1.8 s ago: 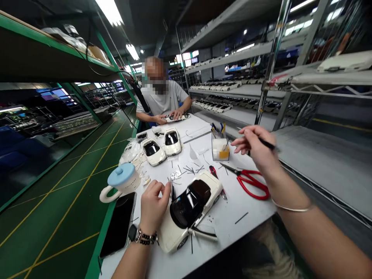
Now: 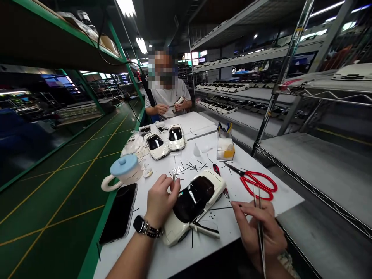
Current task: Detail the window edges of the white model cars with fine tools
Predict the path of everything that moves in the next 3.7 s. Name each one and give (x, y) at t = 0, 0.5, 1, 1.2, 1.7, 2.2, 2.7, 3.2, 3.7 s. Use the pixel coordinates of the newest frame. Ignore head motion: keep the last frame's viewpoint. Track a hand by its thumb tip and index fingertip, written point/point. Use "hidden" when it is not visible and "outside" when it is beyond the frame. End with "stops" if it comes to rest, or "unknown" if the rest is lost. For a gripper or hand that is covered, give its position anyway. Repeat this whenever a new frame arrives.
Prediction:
white model car with open door: (194, 205) (194, 205) (195, 203) (199, 199) (196, 196) (191, 198) (196, 201) (195, 199) (191, 201)
black metal tweezers: (260, 231) (238, 220) (242, 222) (295, 224) (249, 137) (180, 211) (180, 257) (228, 201) (212, 175)
thin black trim strip: (221, 208) (209, 206) (211, 205) (243, 197) (235, 124) hidden hidden hidden hidden
left hand: (178, 180)/(173, 192) (179, 180)/(173, 193) (192, 197)/(187, 186) (207, 234)/(207, 186) (199, 205)/(202, 186) (206, 204)/(205, 188) (209, 206)/(205, 189) (210, 209)/(205, 188) (209, 205)/(204, 190)
right hand: (235, 206)/(239, 208) (223, 203)/(223, 205) (226, 204)/(227, 206) (260, 197)/(271, 204) (243, 127)/(244, 131) (185, 241)/(179, 237) outside (211, 193)/(211, 192) (205, 174)/(204, 176)

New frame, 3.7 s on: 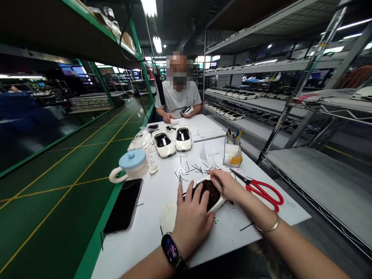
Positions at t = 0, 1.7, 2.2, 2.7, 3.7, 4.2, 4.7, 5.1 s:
black metal tweezers: (219, 181) hidden hidden hidden (215, 228) (234, 214) (244, 215) (209, 165)

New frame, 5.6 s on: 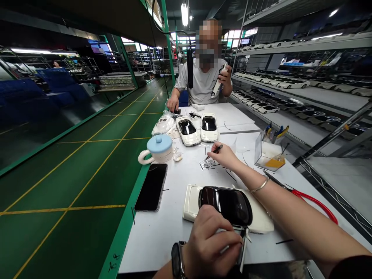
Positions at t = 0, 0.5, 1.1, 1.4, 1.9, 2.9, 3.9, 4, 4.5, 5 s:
black metal tweezers: (216, 151) (216, 152) (236, 155) (272, 180) (271, 194) (267, 194) (262, 195) (265, 195) (271, 216) (275, 221)
left hand: (236, 238)/(243, 241) (235, 238)/(242, 240) (235, 233)/(239, 233) (235, 221)/(238, 224) (239, 226)/(238, 222) (239, 227)/(225, 200) (238, 227)/(225, 201) (238, 227)/(226, 201) (234, 225)/(224, 205) (240, 235)/(233, 213)
right hand: (209, 154)/(213, 153) (212, 155)/(216, 153) (225, 157)/(235, 154) (268, 183)/(280, 173) (267, 201)/(277, 189) (264, 201)/(272, 188) (261, 203)/(267, 190) (264, 199)/(270, 188) (274, 216)/(280, 214) (277, 221)/(286, 223)

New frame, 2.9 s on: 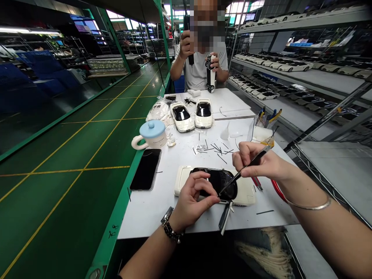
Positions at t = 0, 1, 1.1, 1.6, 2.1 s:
black metal tweezers: (245, 169) (242, 170) (244, 170) (249, 189) (251, 192)
left hand: (219, 198)/(209, 177) (219, 198)/(209, 178) (219, 199)/(209, 177) (215, 198)/(207, 181) (220, 205)/(215, 187)
right hand: (241, 174)/(251, 164) (240, 176)/(247, 166) (242, 174)/(249, 164) (251, 189)/(257, 187) (253, 192)/(261, 194)

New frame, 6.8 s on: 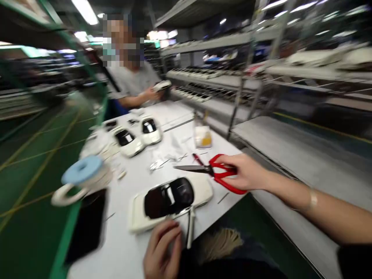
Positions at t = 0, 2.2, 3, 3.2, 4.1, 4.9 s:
black metal tweezers: hidden hidden hidden hidden (203, 219) (200, 227)
red-handled scissors: (215, 171) hidden hidden hidden (225, 165) (225, 165)
small white glue bottle: (176, 145) (176, 145) (175, 143) (175, 144) (191, 211) (188, 215)
left hand: (175, 239)/(180, 235) (172, 244)/(170, 257) unknown

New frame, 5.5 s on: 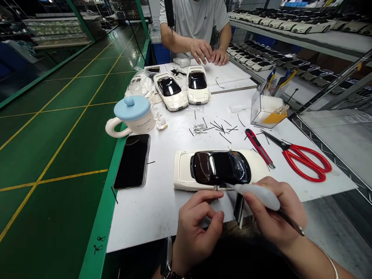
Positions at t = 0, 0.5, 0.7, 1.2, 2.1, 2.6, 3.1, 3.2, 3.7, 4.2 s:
black metal tweezers: (284, 217) (332, 126) hidden hidden (261, 172) (263, 173) (262, 178) (262, 179) (264, 182) (262, 182)
small white glue bottle: (260, 195) (291, 113) (231, 107) (223, 112) stops
left hand: (219, 213)/(220, 227) (218, 212)/(219, 225) (217, 212)/(218, 225) (218, 212)/(219, 226) (230, 215)/(233, 230) (221, 204)/(225, 202) (216, 182)/(212, 166) stops
right hand: (246, 194)/(255, 196) (268, 117)/(289, 115) (229, 112)/(231, 103) (233, 113)/(240, 108) (244, 174)/(253, 172) (245, 179)/(255, 175) (243, 182)/(251, 182) (243, 183)/(251, 182) (245, 186)/(253, 186) (243, 186)/(252, 186)

